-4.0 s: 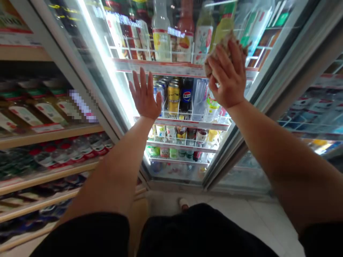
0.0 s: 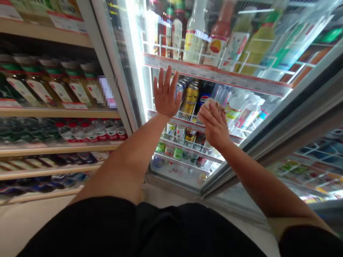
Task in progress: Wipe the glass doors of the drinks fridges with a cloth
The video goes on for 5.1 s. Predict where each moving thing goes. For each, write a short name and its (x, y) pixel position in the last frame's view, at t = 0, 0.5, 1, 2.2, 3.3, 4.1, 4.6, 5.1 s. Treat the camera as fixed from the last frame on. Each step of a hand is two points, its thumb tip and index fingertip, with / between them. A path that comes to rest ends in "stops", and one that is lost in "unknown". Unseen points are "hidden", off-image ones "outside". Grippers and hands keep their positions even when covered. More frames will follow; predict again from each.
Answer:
beige and brown patterned cloth: (210, 111) (174, 83) (182, 105) (177, 109) (179, 70) (173, 78) (147, 69) (167, 85)
left hand: (183, 92)/(177, 73) (180, 96)/(178, 80) (187, 113)/(191, 98) (181, 117)/(190, 107) (182, 92)/(196, 76) (174, 96)/(187, 85) (157, 90)/(164, 74) (168, 102)/(176, 90)
right hand: (206, 123)/(196, 113) (178, 98)/(171, 76) (207, 107)/(204, 89) (207, 107)/(205, 89) (209, 109)/(205, 92) (210, 109)/(206, 93) stops

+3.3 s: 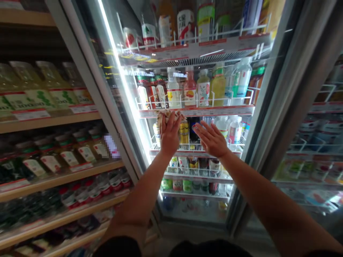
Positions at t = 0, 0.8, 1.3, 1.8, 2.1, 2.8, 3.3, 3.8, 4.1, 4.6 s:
beige and brown patterned cloth: (169, 119) (166, 124) (145, 123) (162, 129) (163, 128) (174, 131) (169, 118) (168, 113) (178, 131) (170, 133)
left hand: (176, 132)/(182, 120) (170, 137)/(178, 126) (156, 135)/(159, 124) (167, 142)/(171, 132) (168, 142)/(172, 131) (178, 140)/(182, 130) (177, 129)/(183, 118) (178, 125)/(183, 114) (181, 138)/(188, 129) (175, 142)/(180, 134)

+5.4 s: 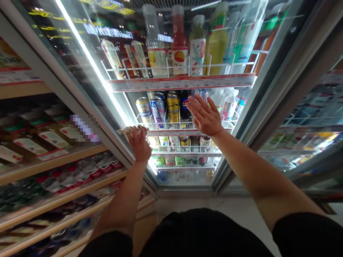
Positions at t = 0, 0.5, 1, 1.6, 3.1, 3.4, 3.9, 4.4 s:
beige and brown patterned cloth: (133, 132) (137, 118) (144, 87) (200, 107) (217, 121) (212, 106) (188, 105) (176, 110)
left hand: (142, 136)/(142, 124) (150, 128)/(152, 115) (158, 103)/(161, 88) (189, 124)/(201, 117) (169, 126)/(163, 112) stops
right hand: (194, 116)/(187, 103) (194, 116)/(187, 103) (194, 116)/(187, 103) (191, 118)/(190, 105) (214, 125)/(211, 116) (209, 118)/(205, 109) (187, 115)/(177, 103) (174, 118)/(161, 105)

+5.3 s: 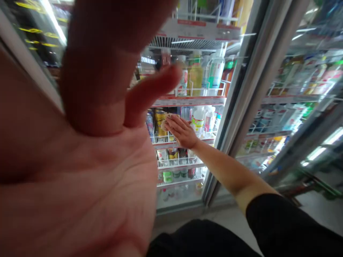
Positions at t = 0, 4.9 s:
beige and brown patterned cloth: (173, 123) (202, 121)
right hand: (174, 132)/(164, 126) (191, 135)/(187, 130)

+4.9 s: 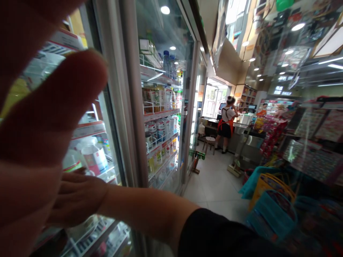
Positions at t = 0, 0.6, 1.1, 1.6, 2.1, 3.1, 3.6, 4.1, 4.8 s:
beige and brown patterned cloth: (75, 175) (77, 173) (30, 209) (37, 242) outside outside outside (38, 237) (25, 222)
right hand: (46, 222)/(23, 223) (41, 217)/(11, 222) (31, 233)/outside (50, 246)/outside outside unknown

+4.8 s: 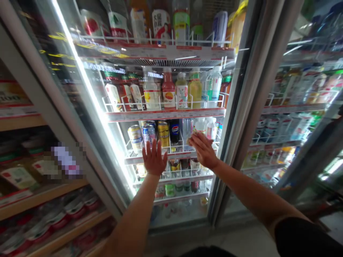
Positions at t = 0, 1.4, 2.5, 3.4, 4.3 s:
beige and brown patterned cloth: (197, 138) (168, 138) (153, 145) (172, 143) (183, 140)
left hand: (166, 152)/(159, 141) (179, 152)/(181, 142) (168, 156)/(165, 144) (182, 154)/(184, 142) (192, 149)/(193, 136)
right hand: (196, 146)/(189, 139) (200, 141)/(195, 132) stops

